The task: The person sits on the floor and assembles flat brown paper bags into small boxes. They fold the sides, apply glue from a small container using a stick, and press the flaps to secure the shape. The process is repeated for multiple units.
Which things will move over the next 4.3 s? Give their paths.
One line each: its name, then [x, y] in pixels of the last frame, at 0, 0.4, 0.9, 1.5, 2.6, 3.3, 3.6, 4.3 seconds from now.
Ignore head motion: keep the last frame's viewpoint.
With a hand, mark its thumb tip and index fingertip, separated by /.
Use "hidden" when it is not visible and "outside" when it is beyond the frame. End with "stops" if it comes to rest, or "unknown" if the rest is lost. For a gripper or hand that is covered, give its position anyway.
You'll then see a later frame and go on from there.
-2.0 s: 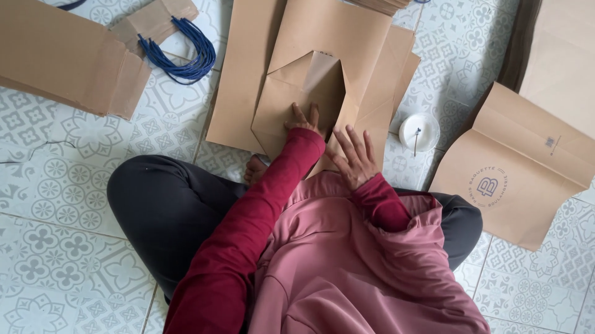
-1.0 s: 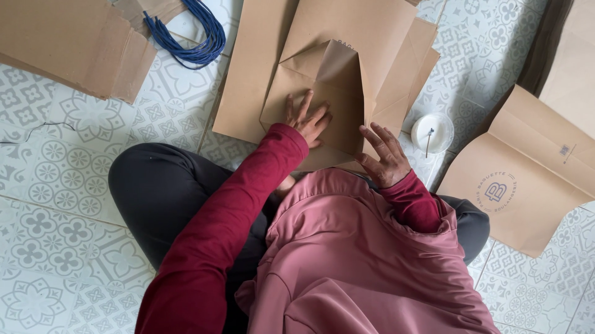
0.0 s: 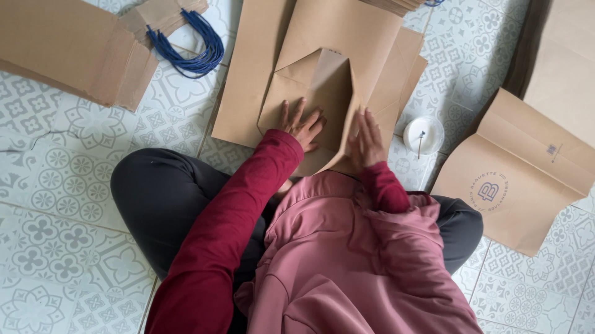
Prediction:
brown paper bag: [325, 74] [328, 75] [328, 75] [326, 89] [332, 85] [327, 85] [336, 81] [340, 78]
thin glue stick: [420, 145] [420, 145] [420, 145] [426, 149] [424, 155] [356, 132] [351, 134] [328, 119]
left hand: [314, 145]/[324, 119] [314, 142]/[320, 124] [320, 144]/[328, 121] [316, 138]/[319, 123] [359, 157]/[326, 127] [358, 159]/[326, 126] [350, 152]/[331, 124] [310, 133]/[308, 115]
right hand: [352, 135]/[357, 113] [334, 134]/[350, 111] [330, 134]/[345, 111] [421, 155]/[429, 158] [432, 163]/[427, 162] [358, 124]/[361, 125] [356, 138]/[358, 139] [339, 122]/[341, 123]

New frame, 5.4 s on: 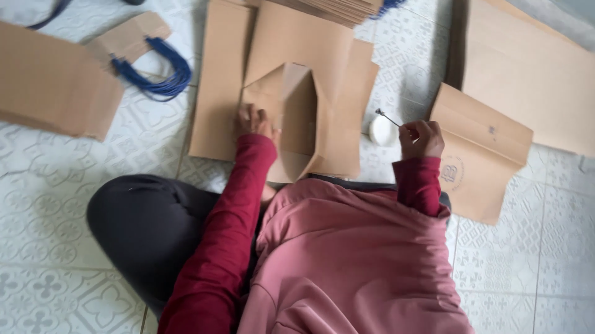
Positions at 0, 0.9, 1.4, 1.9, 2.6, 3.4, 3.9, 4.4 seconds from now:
thin glue stick: [389, 119] [378, 138] [325, 114] [270, 121] [344, 104] [389, 136] stops
left hand: [277, 131]/[261, 115] [256, 115]/[256, 117] [257, 113]/[254, 116] [254, 113]/[253, 115] [253, 113]/[252, 115] [258, 112]/[256, 115] stops
right hand: [402, 130]/[405, 130] [388, 146]/[390, 145] [343, 123]/[341, 119] [280, 122]/[281, 121] [361, 117]/[359, 112] [285, 147]/[283, 98] stops

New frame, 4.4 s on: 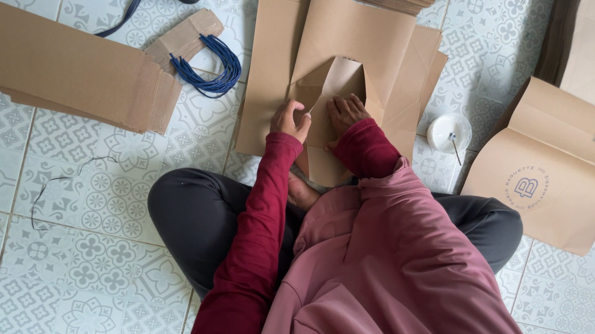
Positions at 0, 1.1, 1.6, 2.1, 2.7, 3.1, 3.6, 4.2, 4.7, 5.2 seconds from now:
brown paper bag: [345, 85] [343, 81] [339, 85] [342, 82] [339, 85] [337, 86] [335, 95] [337, 92] [339, 89] [340, 84]
thin glue stick: [456, 149] [456, 149] [456, 149] [456, 149] [456, 149] [456, 149] [446, 146] [430, 142] [437, 143] [347, 101]
left hand: [307, 115]/[303, 110] [304, 128]/[306, 105] [308, 117]/[308, 109] [314, 117]/[317, 90] [319, 123]/[311, 100] [343, 141]/[311, 104] [341, 146]/[316, 106] stops
right hand: [327, 151]/[331, 102] [326, 144]/[329, 99] [347, 132]/[359, 109] [346, 129]/[361, 105] [346, 120]/[355, 95] [342, 155]/[350, 130] [441, 152]/[450, 151] [431, 151]/[432, 148] [442, 154]/[439, 152] [364, 112]/[363, 107]

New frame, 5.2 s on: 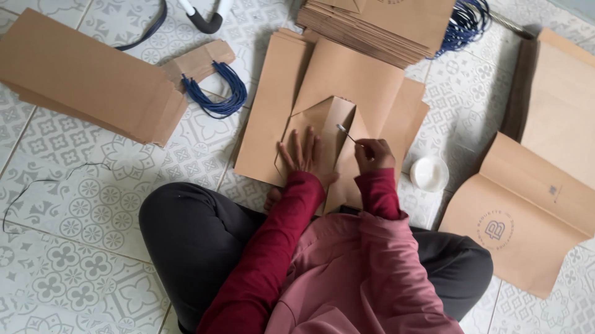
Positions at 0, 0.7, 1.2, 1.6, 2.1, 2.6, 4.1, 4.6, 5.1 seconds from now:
thin glue stick: [349, 135] [331, 110] [327, 115] [302, 122] [320, 115] [334, 113] [345, 110] [336, 109] [370, 124]
right hand: [359, 148]/[358, 143] [342, 122]/[340, 118] [338, 124]/[336, 121] [311, 131]/[311, 130] [330, 126]/[328, 123] [344, 124]/[342, 121] [353, 121]/[352, 119] [345, 121]/[343, 116] [380, 133]/[379, 128]

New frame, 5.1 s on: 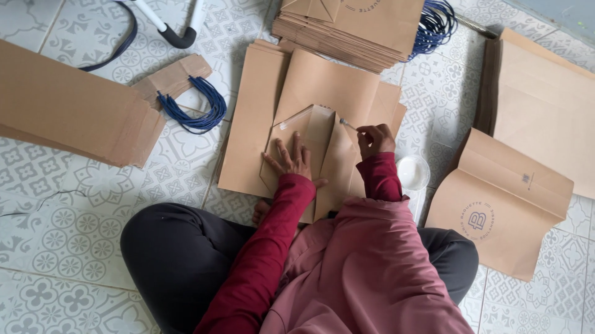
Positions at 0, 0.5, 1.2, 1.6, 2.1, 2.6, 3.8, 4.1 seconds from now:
thin glue stick: [351, 127] [345, 131] [348, 136] [351, 144] [340, 126] [352, 140] [362, 153] [416, 174]
left hand: [325, 183]/[302, 149] [326, 185]/[301, 149] [325, 184]/[301, 149] [326, 184]/[301, 149] [328, 183]/[300, 149] [326, 184]/[301, 149] [326, 182]/[302, 147] [322, 163]/[300, 137]
right hand: [361, 135]/[360, 130] [353, 136]/[352, 133] [356, 140]/[356, 139] [359, 149]/[359, 148] [347, 128]/[346, 127] [359, 143]/[359, 141] [369, 158]/[369, 155] [421, 180]/[423, 178]

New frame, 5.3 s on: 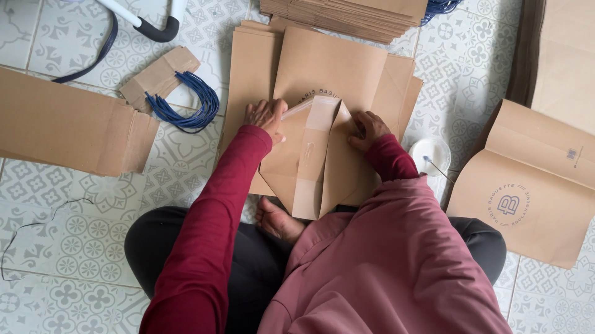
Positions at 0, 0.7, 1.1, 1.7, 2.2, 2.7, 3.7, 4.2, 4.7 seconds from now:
left hand: [280, 135]/[282, 112] [281, 132]/[296, 125] [274, 145]/[287, 136] [272, 141]/[289, 128] [279, 155]/[295, 142] [280, 161]/[291, 151] [279, 157]/[291, 141] [280, 155]/[286, 141] [281, 156]/[293, 140]
right hand: [350, 143]/[357, 127] [358, 145]/[339, 137] [294, 130]/[290, 112] [342, 148]/[342, 128] [322, 168]/[329, 143] [327, 165]/[322, 153] [338, 138]/[344, 121] [285, 131]/[293, 110] [328, 164]/[327, 148]

